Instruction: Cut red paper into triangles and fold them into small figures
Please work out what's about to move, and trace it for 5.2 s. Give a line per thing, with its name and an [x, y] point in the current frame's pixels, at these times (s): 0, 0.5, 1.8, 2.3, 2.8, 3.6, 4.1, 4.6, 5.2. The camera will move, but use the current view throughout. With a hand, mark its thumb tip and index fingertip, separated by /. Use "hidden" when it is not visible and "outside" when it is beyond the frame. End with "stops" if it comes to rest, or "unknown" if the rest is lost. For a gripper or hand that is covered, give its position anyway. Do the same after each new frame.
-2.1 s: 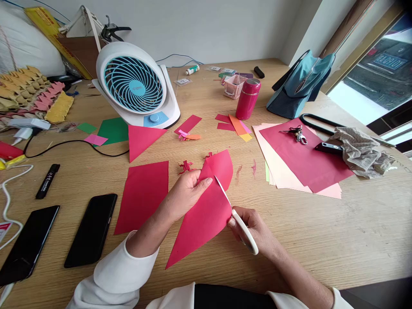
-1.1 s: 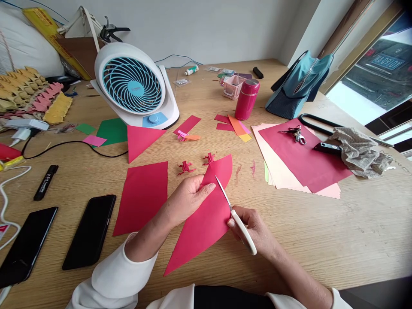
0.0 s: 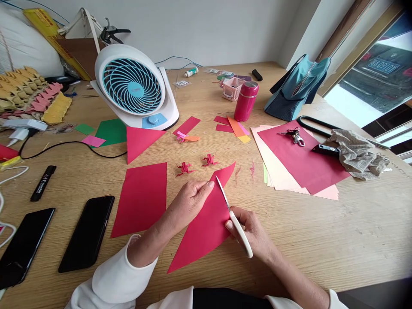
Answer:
white-handled scissors: [234, 217] [234, 217] [284, 178] [292, 179] stops
red paper sheet, trimmed to a triangle: [206, 222] [206, 224] [168, 185] hidden hidden [191, 194] [212, 180] [215, 182] [218, 214]
red rectangular paper strip: hidden hidden [198, 165] [198, 165] [211, 145] [234, 143] stops
left hand: [214, 182]/[199, 196] [217, 185]/[201, 199] [157, 146]/[160, 152] unknown
right hand: [222, 222]/[231, 231] [222, 222]/[230, 230] [281, 185]/[287, 186] [226, 174]/[227, 179] [222, 157]/[222, 161] [196, 194]/[203, 201] [220, 184]/[226, 192] [233, 191]/[229, 191] [239, 223]/[225, 220]

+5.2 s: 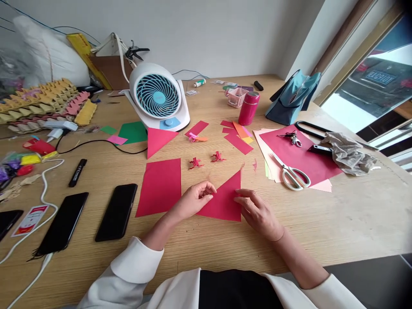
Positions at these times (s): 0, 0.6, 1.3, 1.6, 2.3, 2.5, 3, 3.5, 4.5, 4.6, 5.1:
red paper sheet, trimmed to a triangle: [225, 201] [222, 198] [223, 202] [239, 184] stops
folded red paper triangle: [158, 140] [158, 140] [158, 140] [158, 140] [165, 162] [168, 173] [224, 213] [227, 208] [250, 191] stops
small red origami figure: [195, 163] [195, 163] [195, 163] [195, 163] [195, 163] [195, 163] [195, 163] [195, 163] [195, 163] [195, 163] [196, 152]
left hand: [213, 197]/[215, 194] [209, 195]/[213, 194] [206, 194]/[211, 191] [147, 145]/[143, 142] unknown
right hand: [244, 204]/[232, 200] [240, 203]/[232, 201] [241, 205]/[232, 204] [249, 198]/[237, 195] [257, 195]/[242, 188] [257, 192]/[244, 186] [240, 212]/[234, 196] [241, 213]/[239, 199] [259, 198]/[262, 184] stops

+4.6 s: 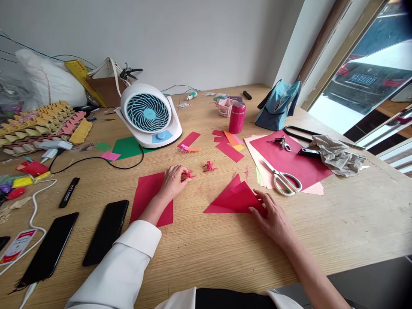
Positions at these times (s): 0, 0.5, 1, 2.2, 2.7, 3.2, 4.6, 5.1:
folded red paper triangle: [241, 200] [241, 201] [241, 201] [241, 201] [241, 201] [241, 201] [225, 199] [214, 188]
small red origami figure: [187, 174] [189, 164] stops
left hand: [189, 179]/[188, 175] [191, 168]/[190, 164] [174, 184]/[173, 172] [199, 189]/[202, 185] [204, 203]/[208, 201] [202, 203]/[207, 202] [208, 203]/[206, 202] [207, 200]/[202, 188]
right hand: [251, 206]/[253, 192] [250, 207]/[251, 193] [250, 207]/[251, 193] [268, 215]/[264, 201] unknown

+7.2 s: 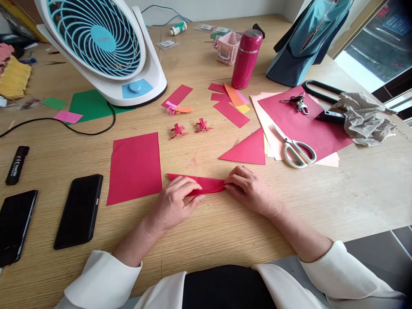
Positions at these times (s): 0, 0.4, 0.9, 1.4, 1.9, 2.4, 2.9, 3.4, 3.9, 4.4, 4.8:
folded red paper triangle: [203, 185] [205, 191] [204, 191] [205, 190] [199, 185] [202, 187] [204, 195] [206, 212] [208, 210] [212, 189] [224, 198]
left hand: [202, 195]/[203, 192] [200, 185]/[200, 189] [195, 180]/[195, 185] [200, 188]/[205, 175] [217, 216]/[213, 184] [218, 221]/[212, 185] [206, 218]/[198, 187] [206, 220]/[202, 194] [210, 218]/[207, 190] [207, 188]/[208, 182] [224, 183]/[218, 172]
right hand: [227, 185]/[225, 187] [226, 182]/[227, 187] [228, 186]/[221, 185] [225, 192]/[217, 185] [224, 196]/[215, 186] [227, 200]/[224, 183] [230, 196]/[228, 187] [225, 211]/[216, 203] [226, 201]/[223, 203] [246, 192]/[235, 182] [231, 195]/[231, 198]

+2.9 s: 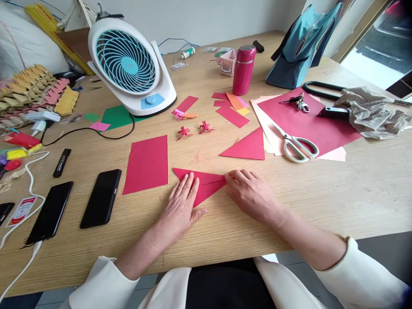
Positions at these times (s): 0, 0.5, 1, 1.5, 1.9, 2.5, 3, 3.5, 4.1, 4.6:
folded red paper triangle: [203, 185] [203, 197] [204, 195] [204, 169] [214, 177] [215, 179] [215, 182] [214, 184] [209, 177] [208, 178]
left hand: [206, 208]/[199, 180] [206, 211]/[203, 186] [209, 208]/[206, 181] [203, 174]/[205, 171] [217, 168]/[214, 162] [221, 181]/[217, 177] [218, 175]/[219, 166] [219, 180]/[221, 172] [222, 179]/[218, 177] [221, 176]/[215, 169]
right hand: [229, 188]/[227, 181] [223, 201]/[215, 194] [224, 192]/[222, 194] [236, 175]/[229, 169] [224, 180]/[226, 186] [220, 177]/[229, 187] [230, 177]/[223, 174] [226, 184]/[223, 184] [223, 179]/[228, 180] [218, 185]/[227, 185]

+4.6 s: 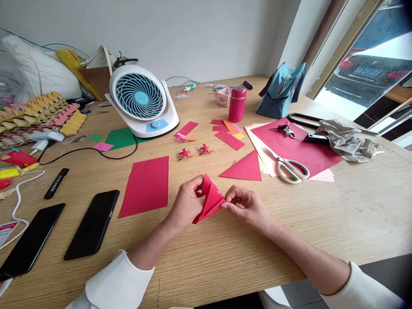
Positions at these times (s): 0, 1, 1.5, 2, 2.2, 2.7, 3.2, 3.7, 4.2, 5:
folded red paper triangle: [210, 199] [211, 202] [215, 199] [217, 199] [217, 199] [218, 200] [223, 210] [230, 212] [235, 194] [231, 199]
left hand: [223, 197]/[217, 190] [212, 182]/[217, 189] [214, 187]/[220, 187] [215, 188]/[221, 189] [215, 188]/[221, 189] [217, 187]/[224, 191] [219, 191]/[221, 192] [219, 197]/[220, 204] [216, 190]/[214, 198] [220, 195]/[219, 204]
right hand: [221, 206]/[228, 207] [221, 207]/[230, 209] [222, 204]/[232, 207] [223, 202]/[232, 207] [224, 202]/[232, 208] [223, 201]/[228, 199] [227, 199]/[230, 205] [230, 201]/[231, 206] [240, 189]/[241, 189] [234, 195]/[236, 190]

